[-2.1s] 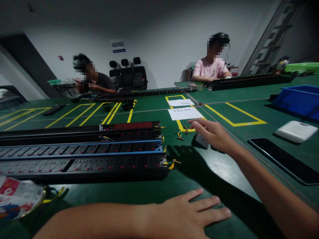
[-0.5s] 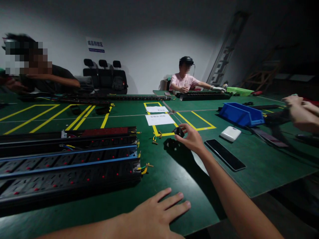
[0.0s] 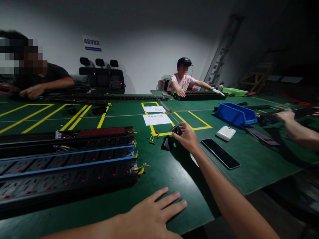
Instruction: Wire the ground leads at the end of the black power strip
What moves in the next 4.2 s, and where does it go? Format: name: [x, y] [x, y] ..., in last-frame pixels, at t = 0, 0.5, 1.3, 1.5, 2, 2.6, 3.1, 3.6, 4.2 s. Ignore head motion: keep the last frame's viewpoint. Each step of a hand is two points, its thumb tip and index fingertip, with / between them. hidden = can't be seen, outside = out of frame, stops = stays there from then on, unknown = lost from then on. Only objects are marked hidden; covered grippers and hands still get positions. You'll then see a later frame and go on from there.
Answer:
black plastic end cap: [177, 131] [173, 135] [170, 138] [169, 140] [168, 140] [164, 147] [159, 141] [160, 158] [153, 167]
left hand: outside outside [174, 236]/[186, 221] [177, 237]/[186, 216] [175, 231]/[184, 214] [176, 233]/[185, 213] [176, 233]/[185, 215] [176, 238]/[181, 226] [176, 238]/[185, 229]
right hand: [174, 133]/[179, 125] [171, 136]/[176, 128] [166, 137]/[168, 137] [165, 140]/[167, 141] [164, 141]/[167, 142] [163, 139]/[169, 145] [162, 143]/[162, 137] [160, 159]/[160, 155] [155, 167]/[155, 163]

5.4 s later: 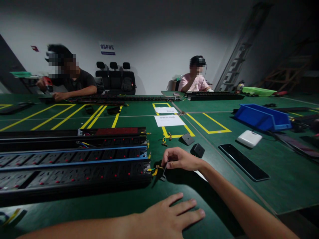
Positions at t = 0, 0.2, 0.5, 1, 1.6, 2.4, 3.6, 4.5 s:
left hand: outside/[202, 230] outside/[202, 229] outside/[202, 227] outside/[204, 224] [191, 235]/[201, 222] [187, 227]/[198, 221] [188, 231]/[198, 222] [188, 230]/[198, 221]
right hand: [167, 169]/[166, 164] [165, 167]/[165, 163] [162, 169]/[158, 163] [162, 168]/[156, 169] [162, 167]/[154, 168] [157, 174]/[156, 171] [156, 178]/[155, 171] [156, 177]/[157, 164]

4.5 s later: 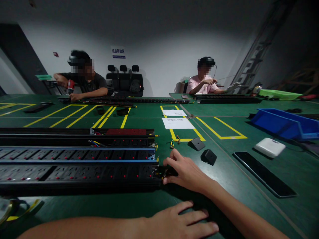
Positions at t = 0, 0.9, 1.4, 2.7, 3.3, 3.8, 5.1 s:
left hand: outside/[211, 233] outside/[211, 233] outside/[210, 234] outside/[212, 230] outside/[213, 232] outside/[214, 235] [195, 234]/[184, 234]
right hand: [165, 181]/[165, 167] [166, 182]/[161, 171] [167, 180]/[163, 175] stops

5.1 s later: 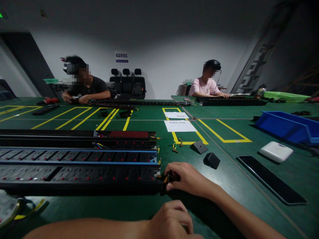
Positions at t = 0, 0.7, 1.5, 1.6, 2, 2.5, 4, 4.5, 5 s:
left hand: outside outside outside outside/[196, 237] outside outside [198, 238]/outside [155, 164]/[159, 165] [166, 178]/[171, 173]
right hand: [168, 188]/[166, 178] [168, 188]/[166, 177] [167, 188]/[166, 177] [168, 186]/[166, 178] [168, 187]/[166, 177] [167, 188]/[166, 178] [168, 188]/[165, 178] [176, 191]/[170, 161] [171, 184]/[173, 179]

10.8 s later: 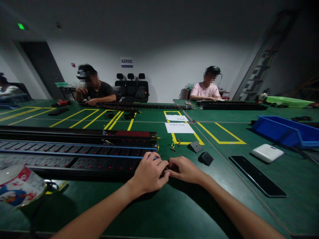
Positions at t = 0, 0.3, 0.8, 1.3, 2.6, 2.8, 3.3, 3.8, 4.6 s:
black plastic end cap: [173, 169] [173, 169] [173, 169] [174, 169] [173, 169] [173, 168] [173, 168] [173, 169] [167, 166]
left hand: [169, 173]/[169, 166] [169, 173]/[168, 166] [169, 173]/[167, 168] [169, 172]/[167, 168] [168, 172]/[166, 168] [168, 172]/[167, 167] [168, 171]/[166, 168] [162, 158]/[163, 157] [151, 147]/[148, 154]
right hand: [167, 172]/[172, 171] [168, 172]/[173, 171] [168, 171]/[173, 171] [167, 172]/[172, 171] [167, 172]/[171, 171] [167, 171]/[172, 171] [166, 172]/[172, 171] [168, 172]/[173, 172] [172, 154]/[168, 160]

